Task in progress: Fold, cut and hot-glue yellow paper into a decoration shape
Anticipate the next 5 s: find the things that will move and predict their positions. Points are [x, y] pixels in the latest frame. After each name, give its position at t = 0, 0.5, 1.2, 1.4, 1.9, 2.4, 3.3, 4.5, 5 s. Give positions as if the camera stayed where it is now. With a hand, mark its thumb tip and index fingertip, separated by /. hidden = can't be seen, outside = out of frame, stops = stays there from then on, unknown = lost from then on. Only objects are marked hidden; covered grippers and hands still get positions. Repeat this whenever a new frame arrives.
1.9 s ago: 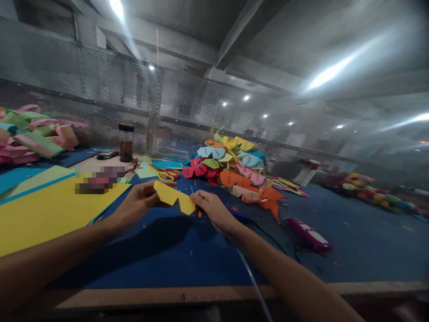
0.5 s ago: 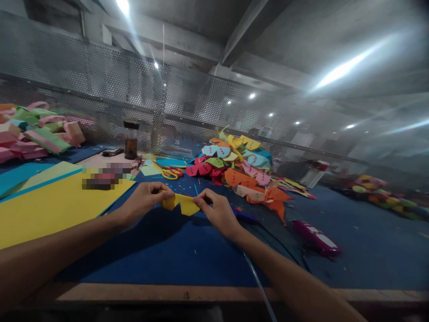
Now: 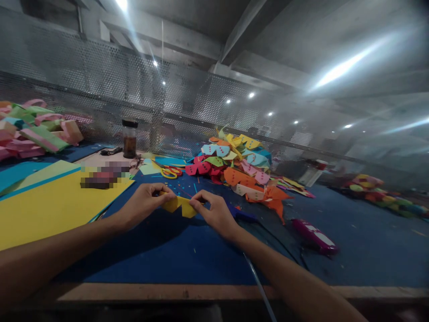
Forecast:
yellow folded paper cutout: [180, 204] [181, 211] [180, 199] [180, 199] [182, 197] [182, 196] [182, 198] [182, 204] [167, 191]
left hand: [178, 195]/[174, 201] [180, 202]/[177, 208] [177, 193]/[170, 199] [177, 191]/[170, 197] [175, 188]/[169, 194] [173, 184]/[170, 191] [173, 186]/[169, 193] [177, 196]/[171, 202] [162, 188]/[153, 191]
right hand: [190, 200]/[190, 206] [186, 205]/[186, 210] [192, 193]/[195, 202] [194, 191]/[198, 201] [196, 188]/[201, 200] [198, 186]/[200, 199] [195, 191]/[197, 201] [191, 193]/[193, 204] [249, 215]/[237, 205]

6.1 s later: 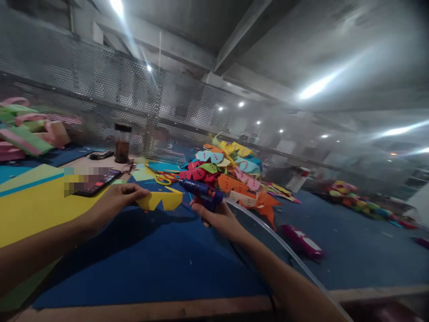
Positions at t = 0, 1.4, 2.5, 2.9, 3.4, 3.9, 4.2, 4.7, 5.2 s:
blue hot glue gun: [203, 194] [193, 212] stops
long translucent glue stick: [282, 243] [250, 259] [245, 261] [244, 262] [243, 262] [241, 263] stops
right hand: [192, 203]/[192, 205] [187, 220]/[201, 225] [184, 221]/[199, 222] [184, 220]/[200, 224] [185, 220]/[200, 223] [186, 220]/[199, 224] [187, 220]/[200, 224] [190, 225]/[200, 224] [192, 223]/[199, 224]

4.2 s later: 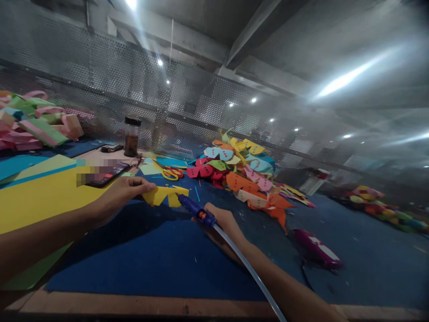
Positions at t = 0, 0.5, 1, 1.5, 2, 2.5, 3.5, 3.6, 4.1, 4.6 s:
long translucent glue stick: [251, 268] [249, 269] [249, 270] [245, 272] [244, 272] [241, 273] stops
right hand: [193, 217]/[206, 222] [196, 222]/[206, 222] [198, 220]/[205, 222] [196, 222]/[192, 219] [196, 220]/[199, 223] [199, 223]/[203, 225] stops

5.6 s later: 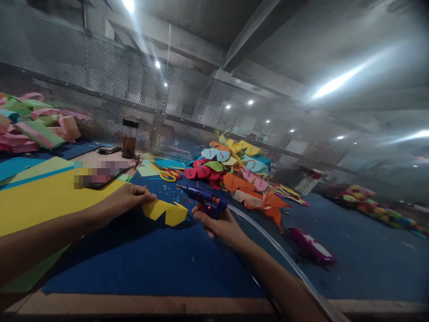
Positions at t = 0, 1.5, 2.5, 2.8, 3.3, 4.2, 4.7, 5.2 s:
yellow folded paper cutout: [165, 211] [171, 222] stops
blue hot glue gun: [206, 199] [187, 192] [183, 184] [183, 185] [185, 187] [187, 186] [183, 184] [194, 180]
long translucent glue stick: [282, 253] [278, 243] [257, 234] [262, 238] [257, 223] [258, 233] [258, 233] [247, 221]
left hand: [160, 199]/[151, 207] [203, 216]/[192, 211] [194, 200]/[187, 201] [193, 203]/[186, 205] [193, 207]/[184, 209] [196, 205]/[186, 210] [195, 200]/[190, 205] [200, 194]/[197, 198]
right hand: [193, 211]/[192, 212] [182, 224]/[181, 211] [212, 194]/[211, 193] [214, 195]/[211, 195] [214, 195]/[208, 199] [212, 195]/[210, 199] [204, 203]/[207, 203] [185, 205]/[191, 190]

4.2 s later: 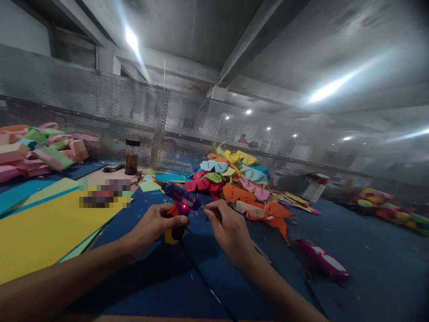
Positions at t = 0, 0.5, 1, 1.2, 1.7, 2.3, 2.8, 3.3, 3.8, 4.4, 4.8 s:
yellow folded paper cutout: [169, 237] [169, 237] [169, 237] [169, 237] [164, 231] [150, 215] [150, 216] [149, 214] [149, 211] [142, 197] [142, 206]
blue hot glue gun: [182, 199] [179, 197] [189, 193] [199, 192] [197, 206] [194, 212] [194, 216] [194, 216] [196, 210] [203, 201] [200, 199]
long translucent glue stick: [254, 244] [254, 244] [242, 232] [244, 227] [245, 214] [246, 209] [275, 228] [287, 248] [273, 231] [263, 217] [253, 201]
left hand: [191, 218]/[182, 224] [190, 213]/[187, 218] [194, 207]/[194, 211] [187, 212]/[186, 221] [163, 222]/[161, 223] [154, 209]/[149, 213] [154, 209]/[148, 213] [153, 208]/[148, 211] [153, 206]/[148, 208] [146, 193]/[140, 197] [147, 200]/[140, 205]
right hand: [207, 207]/[206, 211] [199, 216]/[202, 215] [181, 218]/[188, 203] [188, 213]/[190, 204] [195, 219]/[196, 221] [191, 224]/[193, 223] [193, 229]/[194, 220] [195, 229]/[193, 220] [194, 224]/[196, 219] [200, 211]/[202, 213] [198, 206]/[202, 213]

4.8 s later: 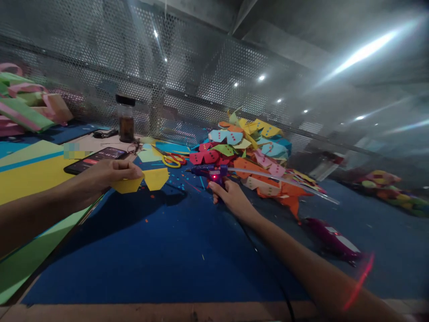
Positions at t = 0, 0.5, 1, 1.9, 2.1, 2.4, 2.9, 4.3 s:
yellow folded paper cutout: [143, 180] [143, 180] [142, 180] [143, 181] [143, 181] [143, 180] [144, 182] [147, 188]
blue hot glue gun: [212, 174] [208, 180] [201, 179] [199, 178] [199, 179] [200, 179] [209, 177] [190, 196]
long translucent glue stick: [282, 180] [286, 187] [277, 180] [276, 180] [277, 179] [279, 180] [303, 200] [276, 247]
left hand: [148, 173]/[140, 178] [149, 176]/[141, 179] [148, 173]/[140, 178] [147, 176]/[140, 178] [147, 176]/[140, 178] [146, 174]/[140, 177] [149, 176]/[141, 178] [151, 183]/[144, 184]
right hand: [209, 182]/[213, 190] [205, 187]/[207, 190] [198, 187]/[203, 190] [197, 187]/[204, 191] [197, 186]/[203, 190] [198, 186]/[202, 190] [202, 187]/[204, 191] [194, 207]/[189, 200]

